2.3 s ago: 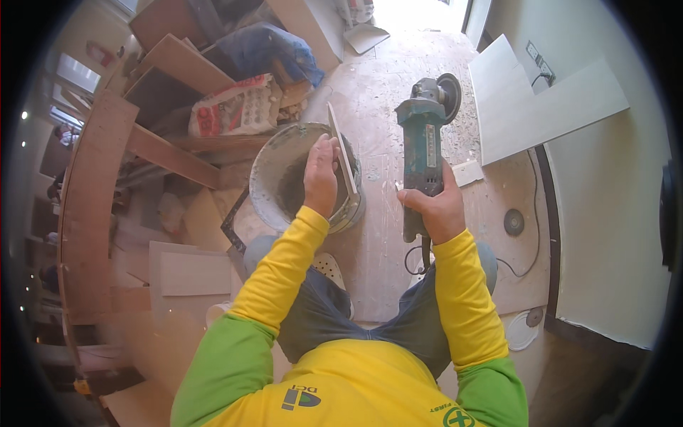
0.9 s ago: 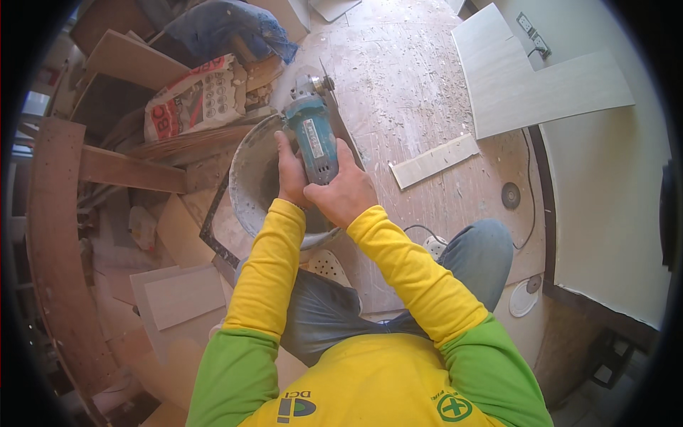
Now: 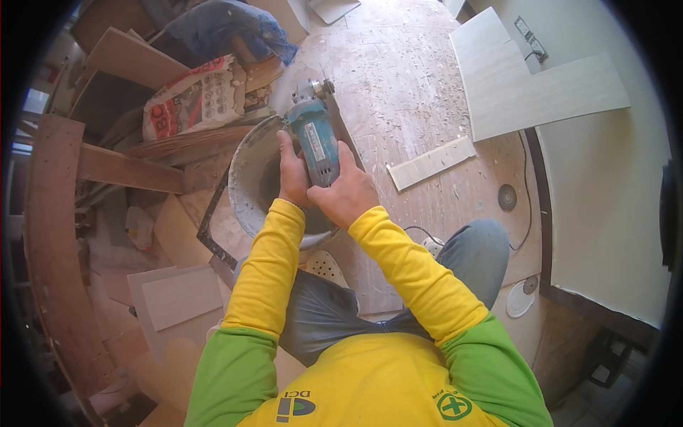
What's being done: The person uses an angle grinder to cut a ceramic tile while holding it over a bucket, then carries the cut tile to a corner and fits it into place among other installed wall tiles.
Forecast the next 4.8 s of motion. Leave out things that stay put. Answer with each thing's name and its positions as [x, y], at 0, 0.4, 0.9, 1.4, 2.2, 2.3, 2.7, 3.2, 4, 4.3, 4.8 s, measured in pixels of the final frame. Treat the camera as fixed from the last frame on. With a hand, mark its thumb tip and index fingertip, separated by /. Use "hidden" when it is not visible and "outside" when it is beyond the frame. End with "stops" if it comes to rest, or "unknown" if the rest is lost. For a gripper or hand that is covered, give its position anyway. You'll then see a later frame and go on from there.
teal angle grinder: [316, 141] [316, 139] [315, 150] [300, 166] [402, 185] [440, 181] [517, 176] [534, 165] [466, 105] [464, 101] [481, 112]
rectangular beige tile: [341, 126] [341, 126] [341, 130] [344, 142] [353, 166] [354, 170] [354, 170] [360, 158] [337, 148] stops
right hand: [318, 185]/[346, 140] [318, 183]/[345, 138] [326, 207]/[352, 150] [329, 231]/[339, 163] [406, 228]/[393, 183] [440, 210]/[428, 178] [517, 195]/[502, 176] [525, 192]/[513, 167] [474, 128]/[457, 120] [471, 121]/[454, 114] [486, 137]/[471, 124]

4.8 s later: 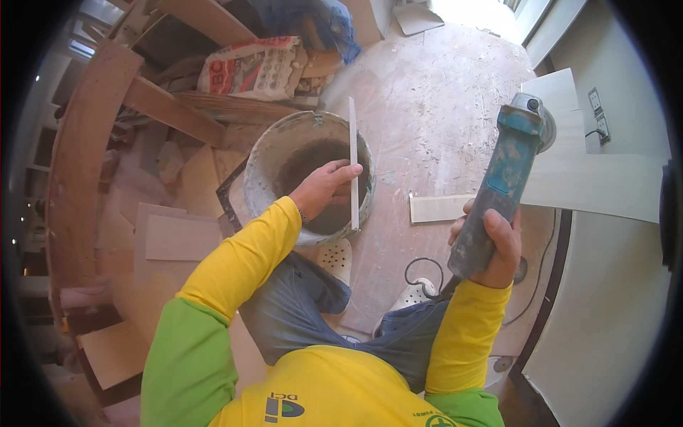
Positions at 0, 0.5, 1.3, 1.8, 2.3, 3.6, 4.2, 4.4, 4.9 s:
teal angle grinder: [504, 179] [535, 229] [522, 204] [479, 258] [478, 262] hidden hidden hidden hidden
rectangular beige tile: [354, 163] [358, 161] [368, 131] [358, 148] [359, 148] [421, 267] [389, 271] [392, 271] [467, 268]
strip of masking tape: hidden hidden hidden hidden hidden [439, 190] [400, 223] [400, 226] [407, 279]
left hand: [357, 163]/[357, 165] [380, 168]/[361, 142] [391, 166]/[345, 109] [384, 162]/[347, 129] [386, 159]/[341, 130] [424, 277]/[416, 219] [373, 187]/[375, 179] [370, 204]/[369, 199] [351, 338]/[351, 335]
right hand: [495, 210]/[491, 188] [508, 267]/[514, 240] [506, 244]/[539, 216] [456, 286]/[479, 277] [456, 291]/[475, 289] [470, 237]/[464, 222] [417, 248]/[418, 235] [420, 248]/[421, 234] [505, 251]/[496, 233]

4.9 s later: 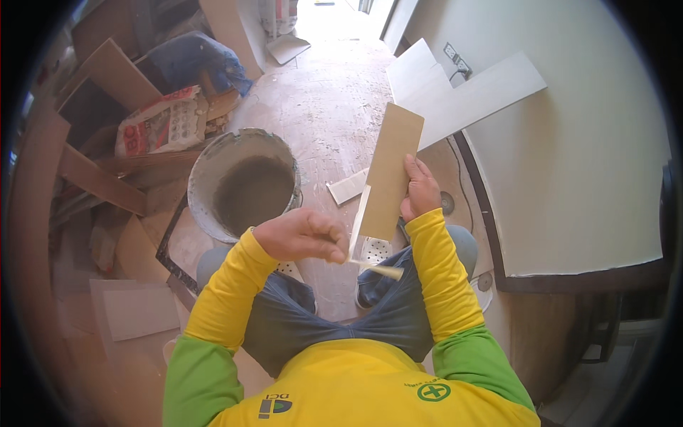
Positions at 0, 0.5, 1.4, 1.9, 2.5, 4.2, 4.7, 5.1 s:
rectangular beige tile: [392, 171] [404, 162] [360, 191] [279, 151] [333, 231] [634, 300] [645, 250] [652, 244]
strip of masking tape: [355, 240] [212, 258] [302, 265] [302, 265] hidden hidden hidden hidden
left hand: [339, 253]/[338, 250] [165, 259]/[165, 255] [347, 199]/[347, 192] [272, 162]/[276, 159] [328, 235]/[328, 237] [635, 302]/[630, 300] [647, 249]/[644, 247] [653, 243]/[651, 243]
right hand: [412, 152]/[400, 149] [429, 148]/[420, 146] [381, 167]/[372, 165] [371, 176]/[322, 163] [580, 4]/outside [601, 363]/[597, 360] [575, 379]/[565, 386] [623, 307]/[614, 308]

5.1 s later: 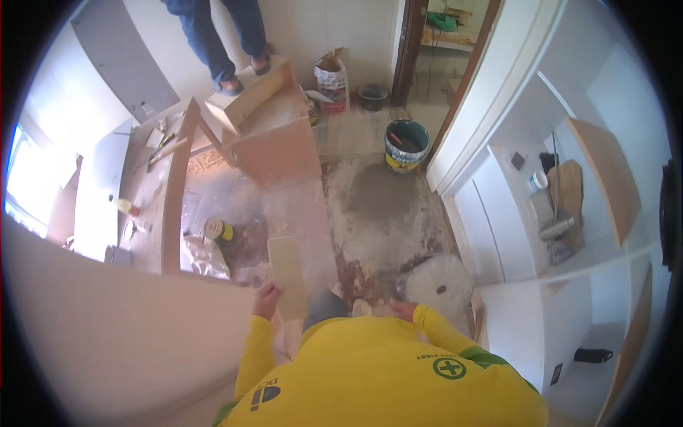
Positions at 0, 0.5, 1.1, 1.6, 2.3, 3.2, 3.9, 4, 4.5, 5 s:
rectangular beige tile: [287, 276] [309, 122] [364, 60] [424, 49] [500, 72] [532, 89] [542, 110] [542, 115] [539, 135] [538, 145]
left hand: [283, 285]/[286, 281] [301, 122]/[302, 126] [359, 58]/[359, 61] [420, 45]/[420, 48] [499, 68]/[497, 71] [533, 87]/[531, 88] [542, 107]/[541, 108] [542, 112]/[541, 113] [541, 134]/[539, 136] [540, 143]/[538, 144]
right hand: [391, 297]/[389, 302] [405, 206]/[404, 210] [417, 119]/[419, 125] [448, 100]/[449, 107] [472, 132]/[470, 135] [515, 118]/[510, 119] [525, 120]/[522, 123] [526, 118]/[524, 121] [528, 124]/[526, 129] [535, 135]/[534, 139]

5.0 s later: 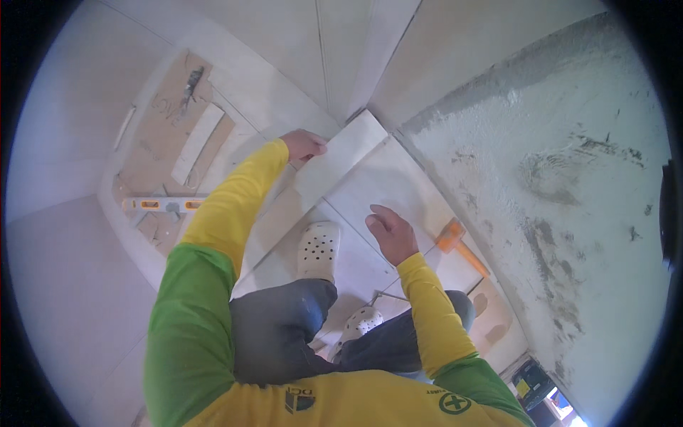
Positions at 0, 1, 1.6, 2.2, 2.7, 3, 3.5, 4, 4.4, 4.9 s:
right hand: [370, 219]/[374, 207] [387, 224]/[389, 212] stops

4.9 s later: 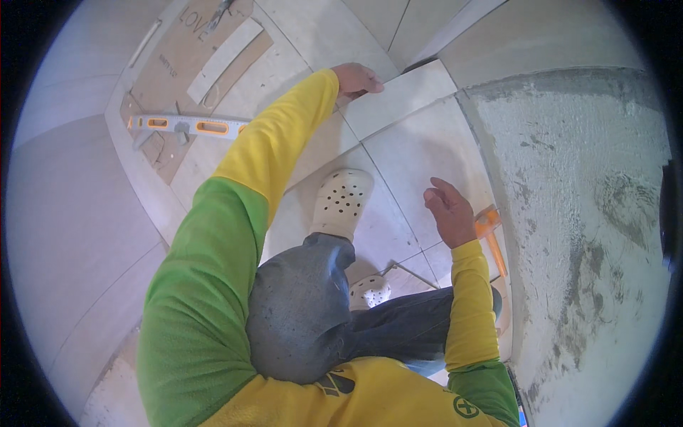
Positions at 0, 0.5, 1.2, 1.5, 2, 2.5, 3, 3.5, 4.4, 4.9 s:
narrow off-white tile strip: [223, 59] [223, 59] [223, 59] [223, 59] [223, 59] [223, 59] [223, 59] [233, 53] [330, 106] [333, 108]
left hand: [384, 87]/[383, 87] [383, 87]/[382, 87] [383, 90]/[383, 88] [381, 90]/[380, 88] [381, 90]/[381, 87] [366, 73]/[363, 71] [234, 60]/[224, 52] [237, 62]/[222, 49] [333, 99]/[336, 94] [339, 99]/[340, 91]
right hand: [427, 193]/[431, 179] [427, 192]/[431, 179] [423, 193]/[429, 181] [424, 193]/[429, 180] [424, 193]/[429, 180] [426, 195]/[431, 182] [432, 196]/[436, 185] [425, 191]/[431, 186] [433, 202]/[440, 190] [436, 205]/[441, 194]

